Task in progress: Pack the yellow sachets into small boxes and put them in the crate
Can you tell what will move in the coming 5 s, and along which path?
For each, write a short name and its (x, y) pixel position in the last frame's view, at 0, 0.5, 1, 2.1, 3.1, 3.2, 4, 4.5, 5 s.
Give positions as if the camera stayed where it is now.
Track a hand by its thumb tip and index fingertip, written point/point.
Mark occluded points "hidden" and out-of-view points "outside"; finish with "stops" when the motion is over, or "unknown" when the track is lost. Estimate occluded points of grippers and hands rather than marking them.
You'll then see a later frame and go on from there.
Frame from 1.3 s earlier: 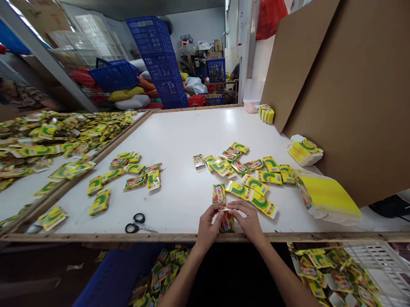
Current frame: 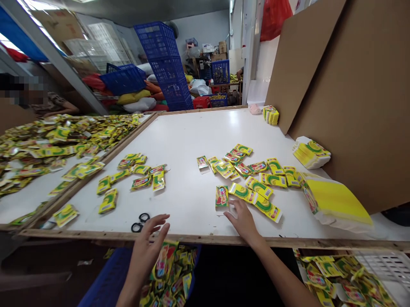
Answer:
small yellow-green box: (222, 198) (229, 213) (231, 224) (233, 222) (232, 223) (225, 223) hidden hidden hidden
small yellow-green box: (243, 194) (243, 194) (243, 194) (243, 194) (243, 194) (243, 194) (231, 208) (231, 222) (229, 223)
left hand: (172, 225)/(172, 219) (229, 218)/(227, 202) (229, 217)/(230, 213) (230, 209)/(232, 209) (231, 213)/(232, 211) (220, 215)/(222, 212) (231, 212)/(233, 201) (231, 220)/(230, 209) (228, 219)/(226, 207)
right hand: (227, 212)/(226, 203) (232, 204)/(226, 207) (236, 215)/(233, 214) (236, 208)/(234, 209) (236, 213)/(233, 211) (239, 210)/(236, 206) (235, 207)/(233, 203) (237, 213)/(232, 212) (234, 213)/(231, 211)

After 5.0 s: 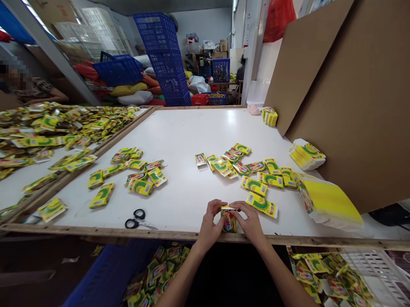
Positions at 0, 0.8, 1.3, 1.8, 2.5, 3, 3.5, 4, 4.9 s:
small yellow-green box: (229, 219) (230, 220) (179, 236) hidden hidden hidden hidden hidden hidden
small yellow-green box: (157, 177) (157, 177) (157, 177) (157, 177) (220, 204) (236, 221) (239, 220) (238, 220) hidden
small yellow-green box: (142, 187) (142, 187) (142, 187) (147, 188) (205, 219) (201, 214) stops
small yellow-green box: (135, 178) (135, 178) (135, 178) (133, 181) (190, 192) (196, 193) stops
small yellow-green box: (154, 165) (154, 165) (154, 165) (154, 167) (201, 176) stops
left hand: (227, 216)/(226, 204) (227, 211)/(228, 209) (177, 221)/(180, 216) (158, 171)/(152, 166) (213, 197)/(212, 183) (230, 215)/(224, 200) (234, 211)/(232, 203) (233, 208)/(232, 204) (167, 231)/(168, 221)
right hand: (233, 210)/(230, 208) (233, 209)/(230, 209) (243, 216)/(242, 207) (234, 217)/(233, 209) (231, 216)/(222, 203) (238, 204)/(238, 201) (240, 205)/(237, 201) (237, 206)/(235, 204) (216, 212)/(215, 208)

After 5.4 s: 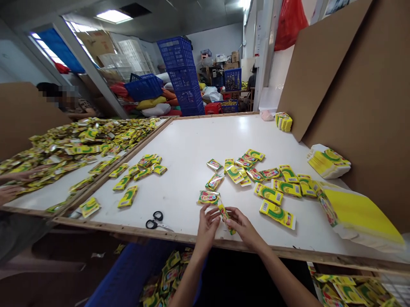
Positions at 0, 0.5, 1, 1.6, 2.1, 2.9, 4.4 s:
small yellow-green box: (225, 217) (241, 225) (244, 226) (245, 227) (245, 225) hidden hidden
small yellow-green box: (208, 198) (208, 198) (208, 198) (208, 198) (208, 198) (210, 198) (244, 227)
left hand: (218, 217)/(211, 205) (236, 221)/(231, 209) (240, 220)/(241, 215) (242, 217)/(244, 214) (243, 215)/(243, 213) (206, 199)/(202, 197) (242, 218)/(244, 215)
right hand: (227, 220)/(224, 209) (249, 218)/(248, 209) (247, 217)/(243, 216) (248, 217)/(244, 215) (248, 213)/(245, 214) (244, 218)/(240, 217) (247, 218)/(244, 215)

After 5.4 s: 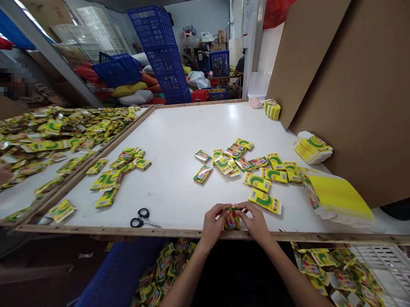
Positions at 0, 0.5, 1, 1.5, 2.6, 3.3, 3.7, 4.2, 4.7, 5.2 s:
small yellow-green box: (203, 174) (203, 174) (230, 204) (230, 215) (228, 218) (226, 218) hidden hidden hidden hidden
small yellow-green box: (265, 201) (265, 201) (265, 201) (265, 201) (265, 201) (265, 201) (255, 202) (238, 212) (235, 216) (234, 217)
left hand: (231, 211)/(233, 208) (188, 191)/(183, 183) (233, 213)/(220, 193) (232, 211)/(230, 205) (227, 205)/(228, 204) (221, 210)/(224, 207) (182, 218)/(179, 206) (237, 210)/(232, 200) (231, 207)/(229, 201) (232, 205)/(232, 204)
right hand: (237, 211)/(233, 209) (236, 208)/(234, 206) (237, 205)/(240, 196) (237, 206)/(232, 206) (232, 204)/(231, 206) (238, 208)/(235, 204) (259, 208)/(259, 199) (244, 200)/(246, 195) (239, 204)/(236, 202) (238, 204)/(236, 202)

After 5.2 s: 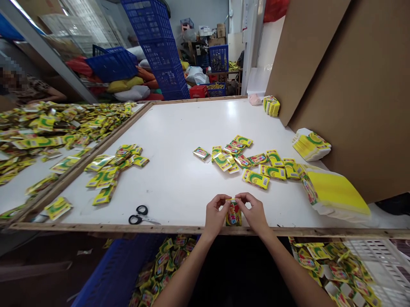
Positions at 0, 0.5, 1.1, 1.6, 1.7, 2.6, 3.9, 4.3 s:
small yellow-green box: (256, 179) (256, 179) (242, 188) (238, 209) (239, 210) (243, 211) hidden hidden
small yellow-green box: (222, 162) (222, 162) (222, 162) (222, 162) (222, 162) (222, 162) (233, 212) (234, 212)
left hand: (231, 202)/(231, 200) (228, 206)/(229, 201) (199, 221)/(195, 207) (238, 202)/(234, 197) (239, 204)/(237, 202) (241, 200)/(241, 199) (232, 212)/(229, 198) (232, 204)/(231, 195)
right hand: (237, 200)/(235, 199) (241, 201)/(237, 198) (244, 192)/(243, 183) (242, 210)/(243, 194) (243, 211)/(242, 195) (244, 200)/(243, 199) (234, 199)/(231, 195) (240, 199)/(236, 197)

